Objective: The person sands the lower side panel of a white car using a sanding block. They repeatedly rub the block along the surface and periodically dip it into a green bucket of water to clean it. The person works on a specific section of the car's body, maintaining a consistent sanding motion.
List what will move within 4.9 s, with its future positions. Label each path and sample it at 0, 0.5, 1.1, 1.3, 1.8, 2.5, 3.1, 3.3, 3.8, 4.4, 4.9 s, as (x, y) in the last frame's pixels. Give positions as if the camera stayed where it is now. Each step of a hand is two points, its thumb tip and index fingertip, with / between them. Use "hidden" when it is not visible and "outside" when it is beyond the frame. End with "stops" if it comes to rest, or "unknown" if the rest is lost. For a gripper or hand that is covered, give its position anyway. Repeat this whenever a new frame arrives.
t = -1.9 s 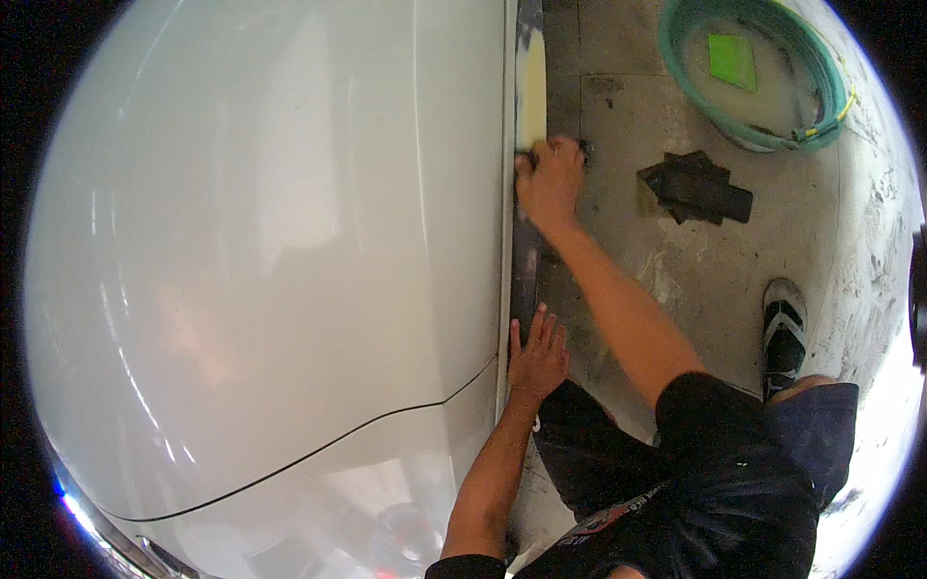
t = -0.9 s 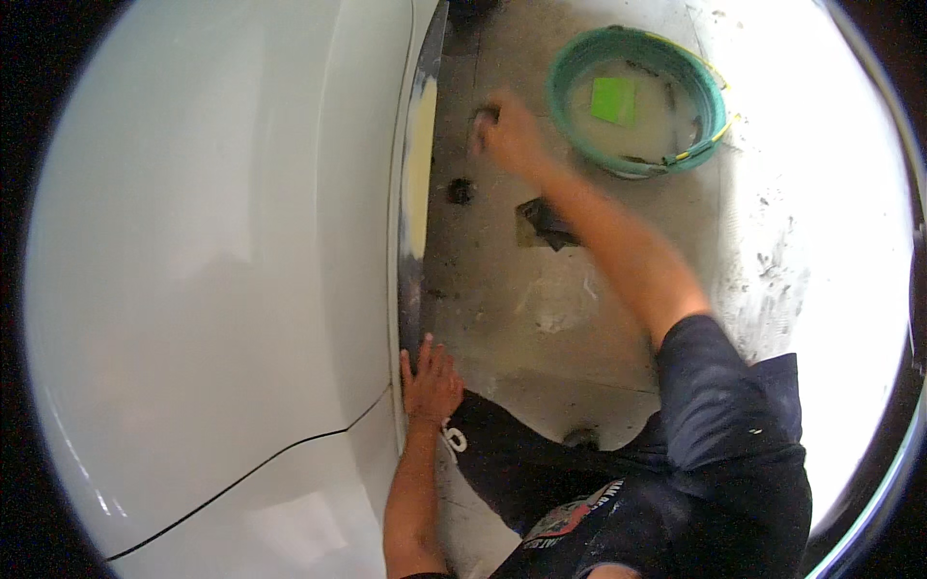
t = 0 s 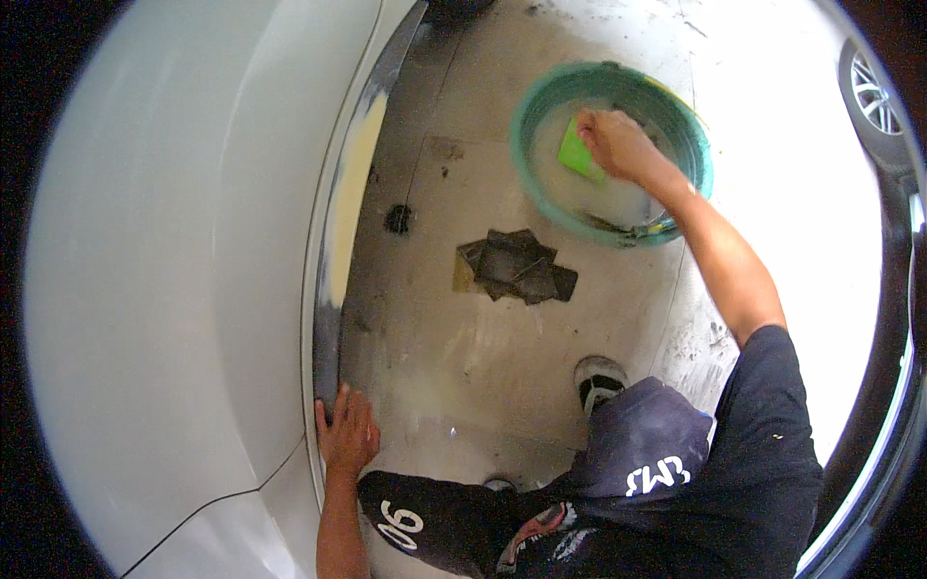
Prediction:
dark rectangular sandpaper sheet: (626, 122) (628, 124) (645, 148) (661, 219) (686, 203) (649, 137) (649, 137) (649, 137) (649, 137) (649, 137) hidden
grey square sandpaper sheet: hidden hidden hidden hidden hidden hidden hidden hidden hidden (524, 139) (569, 105)
left hand: (370, 423)/(365, 404) (363, 423)/(359, 404) (362, 418)/(358, 400) (390, 397)/(386, 377) (482, 385)/(476, 358) (472, 386)/(464, 361) (474, 395)/(462, 371) (472, 397)/(461, 373) (475, 399)/(465, 376) (476, 389)/(466, 366) (474, 391)/(463, 367)
right hand: (589, 144)/(588, 138) (628, 114)/(628, 112) (660, 115)/(644, 94) (636, 145)/(621, 126) (630, 137)/(633, 131) (573, 178)/(569, 172) (571, 163)/(569, 156) (581, 143)/(584, 136) (552, 151)/(558, 142) (530, 138)/(530, 142) (613, 93)/(585, 86)

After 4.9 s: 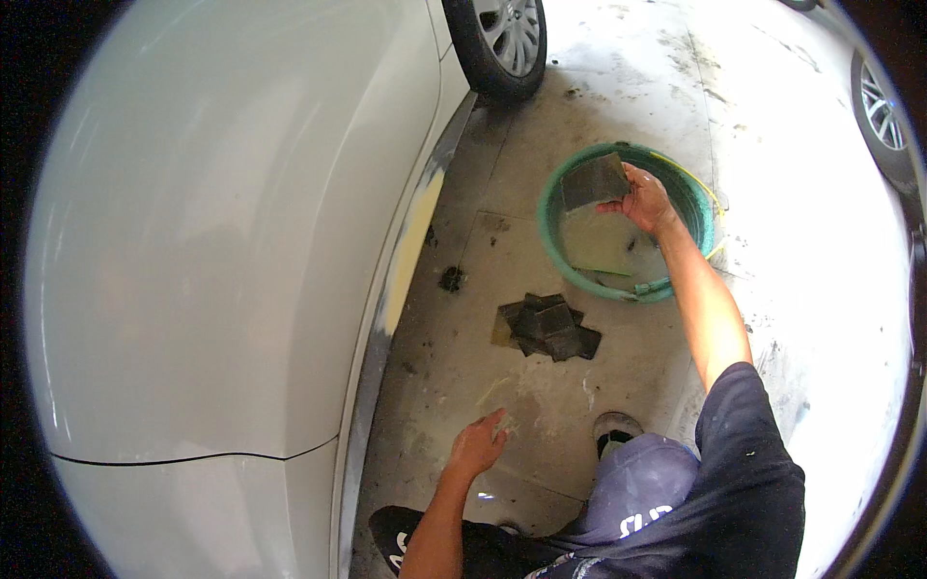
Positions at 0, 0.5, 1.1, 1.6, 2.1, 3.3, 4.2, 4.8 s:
grey square sandpaper sheet: (594, 182) (622, 202) hidden hidden hidden hidden hidden hidden
large tan-backed sandpaper sheet: hidden hidden hidden hidden hidden (636, 194) (614, 201) (610, 187)
tan-backed sandpaper sheet: hidden hidden hidden hidden hidden (688, 214) (672, 231) (673, 190)
black sandpaper sheet with brown back: hidden hidden hidden hidden hidden (640, 237) (623, 234) (648, 215)
left hand: (505, 432)/(499, 412) (507, 433)/(503, 410) (506, 430)/(501, 409) (502, 431)/(497, 410) (501, 432)/(495, 412) (605, 232)/(593, 213) (602, 262)/(584, 214) (629, 268)/(619, 228)
right hand: (625, 167)/(603, 164) (568, 251)/(568, 242) (610, 287)/(611, 280) (614, 284)/(610, 279) (608, 260)/(597, 253) (656, 178)/(638, 173) (650, 193)/(645, 176) (676, 174)/(675, 160)

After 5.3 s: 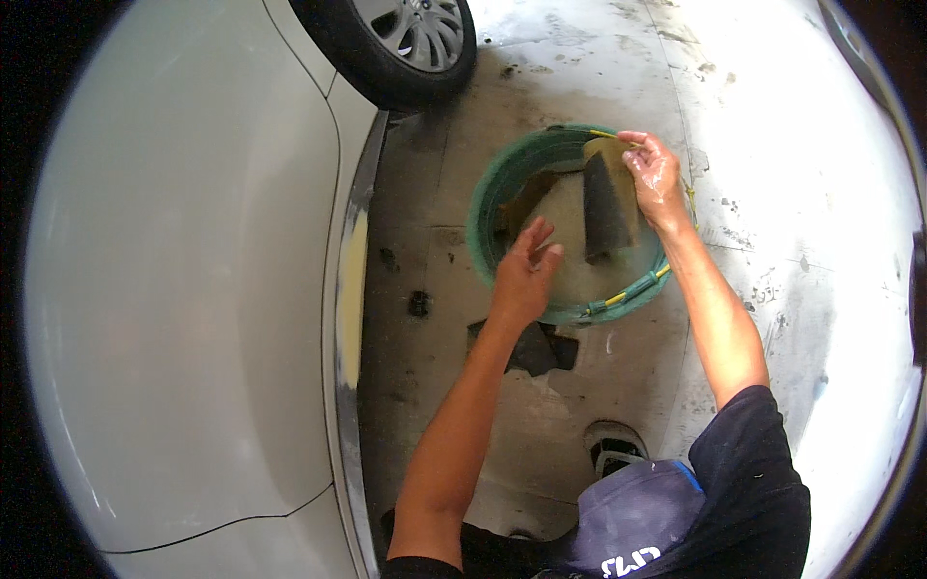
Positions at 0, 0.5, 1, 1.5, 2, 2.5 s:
tan-backed sandpaper sheet: (617, 181) (593, 198) (621, 166) stops
black sandpaper sheet with brown back: (601, 208) (535, 230) (544, 211) (575, 220) (581, 222) (578, 234)
left hand: (561, 244)/(540, 216) (522, 241)/(523, 232) (536, 242)/(526, 217) (552, 221)/(544, 217) (561, 224)/(566, 224) (560, 245)/(554, 232)
right hand: (620, 156)/(616, 137) (612, 170)/(602, 152) (566, 196)/(557, 193) (576, 198)/(579, 190) (576, 200)/(604, 207) (589, 206)/(587, 178)

